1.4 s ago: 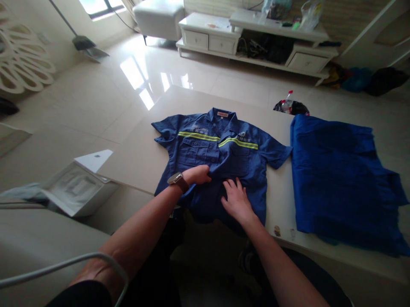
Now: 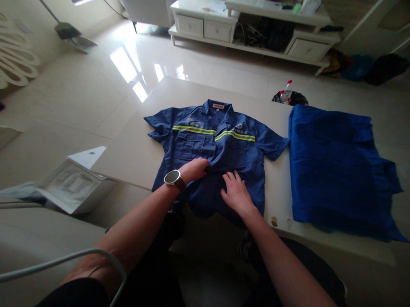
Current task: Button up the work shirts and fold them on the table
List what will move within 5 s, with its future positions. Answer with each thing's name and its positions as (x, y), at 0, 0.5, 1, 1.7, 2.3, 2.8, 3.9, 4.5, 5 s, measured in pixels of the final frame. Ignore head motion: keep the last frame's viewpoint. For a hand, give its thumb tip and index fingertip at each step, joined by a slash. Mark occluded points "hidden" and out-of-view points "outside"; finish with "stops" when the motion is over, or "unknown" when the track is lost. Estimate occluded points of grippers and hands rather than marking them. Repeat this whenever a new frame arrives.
blue work shirt with yellow reflective stripes: (214, 156) (214, 153) (212, 144) (214, 137) (215, 137) (215, 138) (216, 135) stops
left hand: (205, 173)/(205, 170) (197, 168)/(208, 163) (193, 159)/(201, 144) (207, 182)/(203, 179) (207, 193)/(200, 193) (207, 195)/(200, 195) (204, 177)/(207, 173) (201, 178)/(207, 174) (201, 178)/(203, 179)
right hand: (224, 189)/(222, 178) (215, 197)/(213, 177) (217, 184)/(215, 173) (217, 187)/(217, 178) (214, 197)/(215, 185) (214, 196)/(216, 186) (216, 191)/(218, 180) stops

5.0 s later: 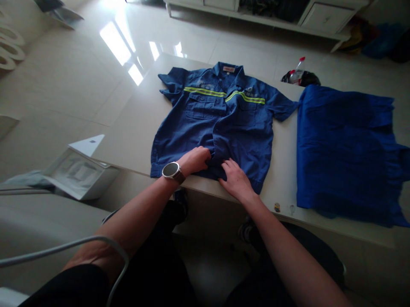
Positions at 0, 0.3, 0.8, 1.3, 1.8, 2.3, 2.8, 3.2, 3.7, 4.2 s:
left hand: (204, 166)/(206, 166) (204, 164)/(205, 165) (207, 165)/(206, 167) (206, 164)/(205, 164) (207, 163)/(206, 164) (214, 166)/(213, 165) (216, 169)/(215, 164) (217, 170)/(216, 163) (215, 172)/(218, 169) (218, 157)/(218, 155)
right hand: (220, 178)/(220, 166) (221, 178)/(220, 166) (223, 174)/(220, 169) (223, 173)/(222, 173) (223, 173)/(223, 174) (218, 173)/(220, 161) (219, 169)/(220, 165) (218, 168)/(221, 166) (220, 171)/(222, 170) (230, 158)/(232, 155)

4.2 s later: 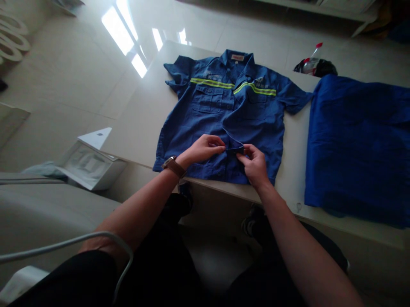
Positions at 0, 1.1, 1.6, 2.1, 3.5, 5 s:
blue work shirt with yellow reflective stripes: (229, 113) (227, 120) (229, 118) (231, 125) (229, 123) (228, 119)
left hand: (225, 152)/(225, 151) (213, 174)/(220, 158) (189, 157)/(195, 154) outside (219, 173)/(224, 173) (224, 172)/(223, 175)
right hand: (238, 154)/(239, 151) (225, 182)/(227, 169) (219, 180)/(222, 169) (222, 178)/(225, 172) (242, 169)/(244, 170) (232, 172)/(232, 172)

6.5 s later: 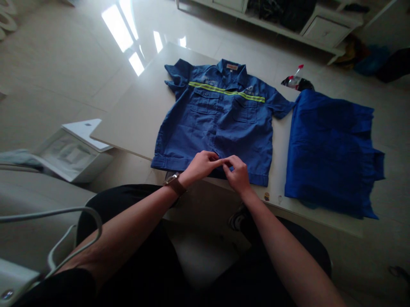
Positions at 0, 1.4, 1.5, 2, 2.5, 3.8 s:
left hand: (223, 160)/(219, 167) (221, 161)/(215, 155) stops
right hand: (223, 163)/(222, 164) (222, 165)/(221, 166) (223, 165)/(221, 166) (223, 169)/(219, 169) (217, 168)/(219, 163) (227, 172)/(222, 170)

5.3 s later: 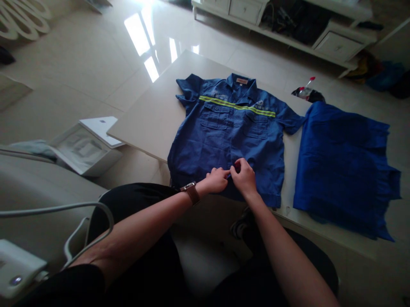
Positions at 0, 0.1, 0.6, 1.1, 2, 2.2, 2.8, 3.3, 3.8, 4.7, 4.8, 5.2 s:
left hand: (224, 182)/(232, 178) (225, 181)/(232, 179) (227, 172)/(230, 170) (227, 171)/(228, 171) (227, 170)/(229, 170) (225, 169)/(229, 169) (237, 169)/(235, 169) (237, 166)/(231, 169) (232, 167)/(226, 164) (237, 168)/(227, 174) stops
right hand: (233, 167)/(235, 166) (235, 168)/(236, 165) (239, 170)/(242, 166) (238, 170)/(239, 171) (237, 168)/(236, 169) (235, 170)/(232, 167) (238, 169)/(236, 169) (235, 170)/(236, 169) (235, 170)/(234, 169) (236, 172)/(232, 174) stops

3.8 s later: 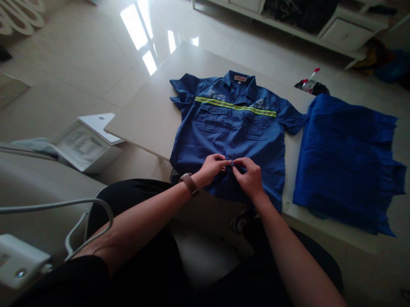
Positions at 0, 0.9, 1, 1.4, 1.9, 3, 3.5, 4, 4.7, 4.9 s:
blue work shirt with yellow reflective stripes: (232, 131) (231, 133) (231, 133) (231, 133) (230, 134) (230, 134) (230, 134) (231, 142) stops
left hand: (231, 162)/(225, 160) (236, 163)/(225, 170) (234, 162)/(225, 169) (233, 161)/(224, 168) (234, 165)/(225, 169) (237, 166)/(225, 165) (232, 163)/(227, 166) (231, 186)/(230, 182) (228, 167)/(230, 166) (229, 166)/(229, 167)

